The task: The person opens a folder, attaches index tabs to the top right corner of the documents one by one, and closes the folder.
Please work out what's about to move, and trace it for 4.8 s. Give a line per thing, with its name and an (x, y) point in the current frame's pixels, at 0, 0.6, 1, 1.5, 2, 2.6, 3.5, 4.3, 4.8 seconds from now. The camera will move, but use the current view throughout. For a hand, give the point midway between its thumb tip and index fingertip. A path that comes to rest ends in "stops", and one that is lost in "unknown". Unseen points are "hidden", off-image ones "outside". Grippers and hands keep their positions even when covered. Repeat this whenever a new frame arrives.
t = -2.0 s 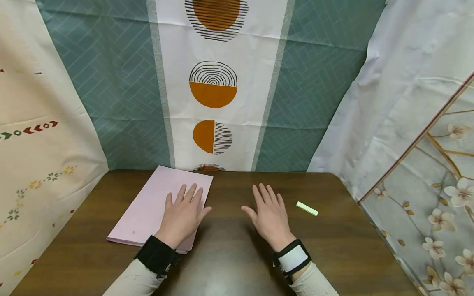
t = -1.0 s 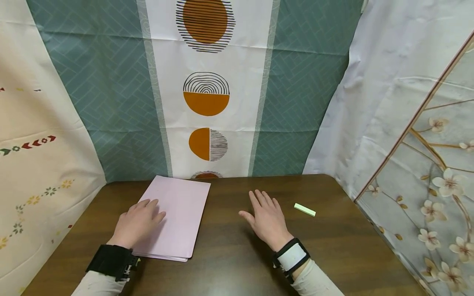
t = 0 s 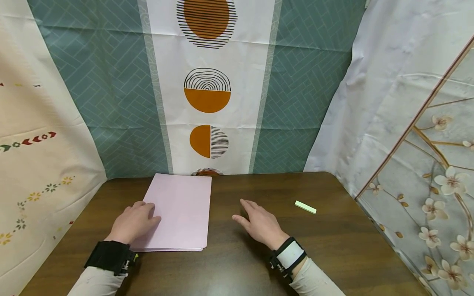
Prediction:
pink folder with documents: (173, 211) (188, 212) (199, 214) (211, 216) (218, 217) (220, 218) stops
left hand: (152, 214) (167, 219) (178, 224) (191, 225) (199, 227) (202, 227) (207, 226) (225, 245) (222, 250)
right hand: (235, 210) (233, 213) (233, 217) (239, 225) (246, 234) (244, 235) (245, 234) (251, 237) (251, 242)

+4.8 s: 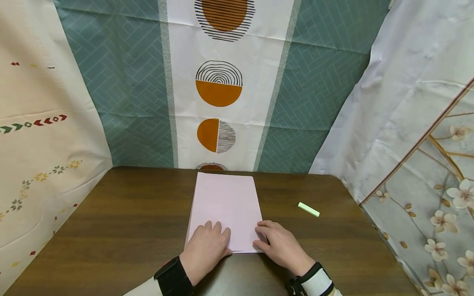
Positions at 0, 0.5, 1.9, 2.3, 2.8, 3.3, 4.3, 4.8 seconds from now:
left hand: (224, 246) (230, 242) (227, 239) (227, 240) (225, 239) (226, 236) (219, 232) (209, 224)
right hand: (253, 239) (253, 239) (255, 237) (254, 235) (256, 232) (256, 230) (264, 216) (243, 234)

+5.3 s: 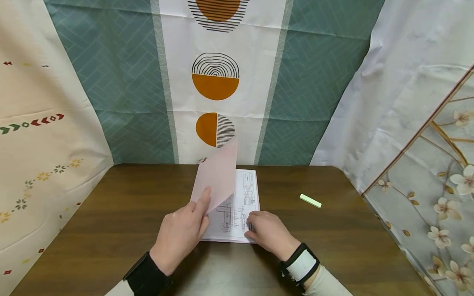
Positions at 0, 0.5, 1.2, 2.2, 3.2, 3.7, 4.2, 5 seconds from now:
pink folder with documents: (223, 200) (218, 201) (206, 199) (193, 195) (191, 202) stops
left hand: (204, 203) (199, 198) (179, 195) (192, 211) (203, 220) (203, 225) (213, 214) (216, 213)

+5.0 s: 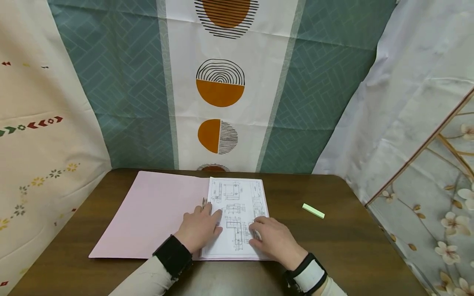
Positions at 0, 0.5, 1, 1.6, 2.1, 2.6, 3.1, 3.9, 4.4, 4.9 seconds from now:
pad of light green index tabs: (313, 210) (313, 210) (313, 210) (313, 210) (313, 210) (313, 210) (313, 210) (309, 211) (305, 209) (283, 205)
right hand: (249, 239) (250, 234) (251, 234) (264, 219) (290, 208) (301, 208) (307, 211) (310, 215) (305, 213) (284, 208)

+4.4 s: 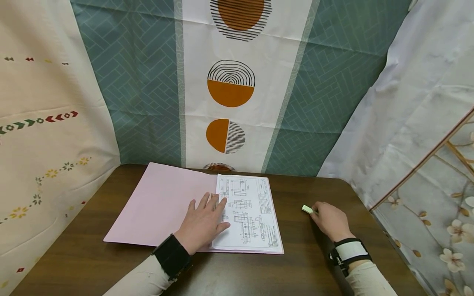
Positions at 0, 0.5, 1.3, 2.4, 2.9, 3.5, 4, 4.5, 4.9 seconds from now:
pad of light green index tabs: (310, 210) (288, 206) (255, 206) (242, 217) stops
left hand: (224, 214) (225, 213) (228, 211) (235, 222) stops
right hand: (310, 215) (289, 209) (255, 210) (237, 220) (238, 219) (243, 217) (242, 215) (242, 216) (243, 213)

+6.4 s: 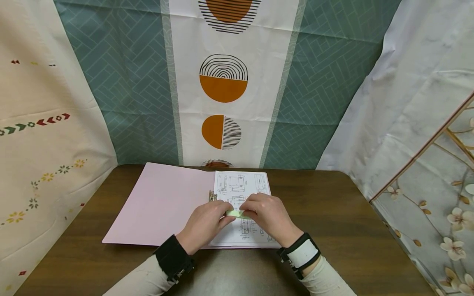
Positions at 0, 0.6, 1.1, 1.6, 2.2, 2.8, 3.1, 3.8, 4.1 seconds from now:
pad of light green index tabs: (238, 214) (238, 216) (238, 218) (238, 224) (239, 245) (238, 253) stops
single light green index tab: hidden hidden (240, 206) (247, 203) (248, 203) (247, 204) (247, 204) (250, 199) (252, 199)
left hand: (231, 218) (232, 220) (231, 221) (229, 229) (231, 247) (228, 256) (228, 256) (230, 231) (227, 219)
right hand: (239, 214) (240, 212) (244, 206) (250, 206) (251, 206) (251, 206) (250, 206) (251, 202) (254, 201)

